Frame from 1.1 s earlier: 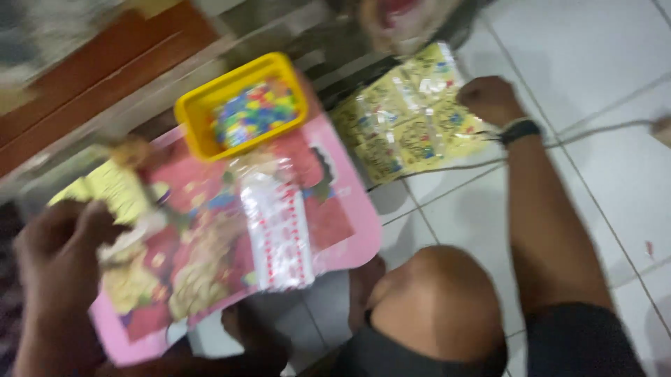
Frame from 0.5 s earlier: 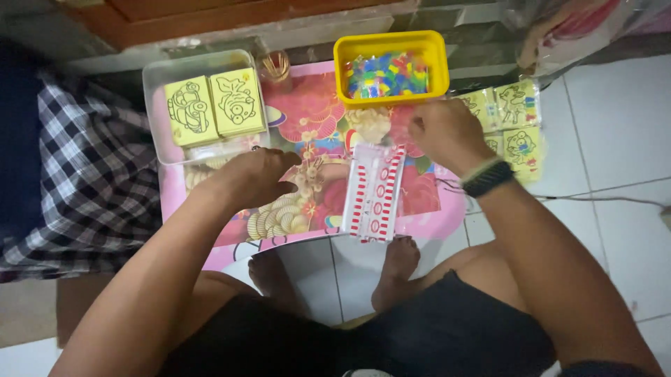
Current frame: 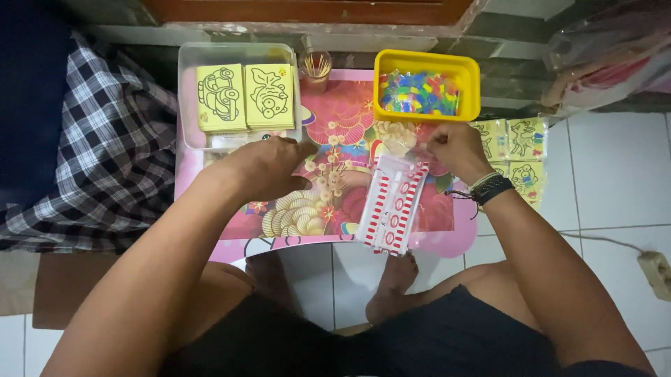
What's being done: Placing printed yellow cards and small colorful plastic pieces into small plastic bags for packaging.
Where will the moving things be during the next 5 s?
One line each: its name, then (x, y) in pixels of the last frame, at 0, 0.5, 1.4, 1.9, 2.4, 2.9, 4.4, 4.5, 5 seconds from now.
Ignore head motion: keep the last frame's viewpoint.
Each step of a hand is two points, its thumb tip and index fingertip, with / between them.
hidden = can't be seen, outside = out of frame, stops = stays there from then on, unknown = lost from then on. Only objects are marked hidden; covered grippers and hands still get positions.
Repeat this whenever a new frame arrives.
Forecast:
small clear plastic bag: (405, 176) (412, 160) (313, 95) (321, 107) (331, 119) (317, 117) (332, 137) (333, 142) (345, 134)
left hand: (305, 183)/(308, 155) (344, 177)/(349, 116) (315, 104)/(318, 76) (310, 135)/(313, 126) (312, 126)/(304, 121) (298, 93)/(301, 109) (318, 168)/(328, 106) (321, 162)/(329, 99) (321, 160)/(328, 111)
right hand: (431, 147)/(428, 147) (429, 133)/(421, 131) (335, 141)/(335, 135) (339, 125)/(348, 87) (344, 143)/(333, 134) (376, 110)/(342, 118) (348, 153)/(348, 138) (346, 157)/(344, 136) (359, 139)/(358, 123)

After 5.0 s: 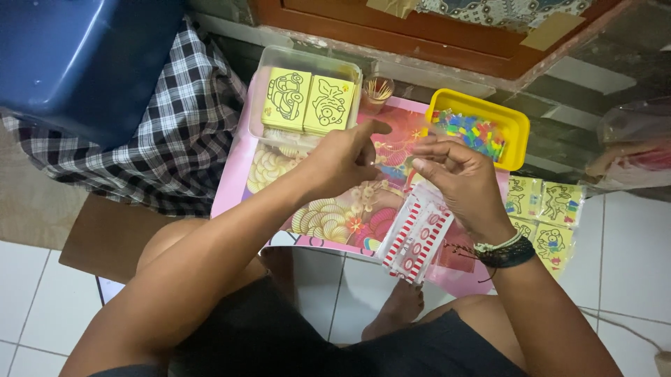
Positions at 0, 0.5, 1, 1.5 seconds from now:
small clear plastic bag: (401, 157) (395, 169) (340, 122) (275, 102)
left hand: (372, 176)/(389, 134) (382, 183)/(413, 144) (311, 134)/(318, 134) (252, 124)/(260, 125)
right hand: (413, 164)/(416, 150) (402, 180)/(401, 177) (394, 138)/(390, 128) (332, 128)/(331, 90)

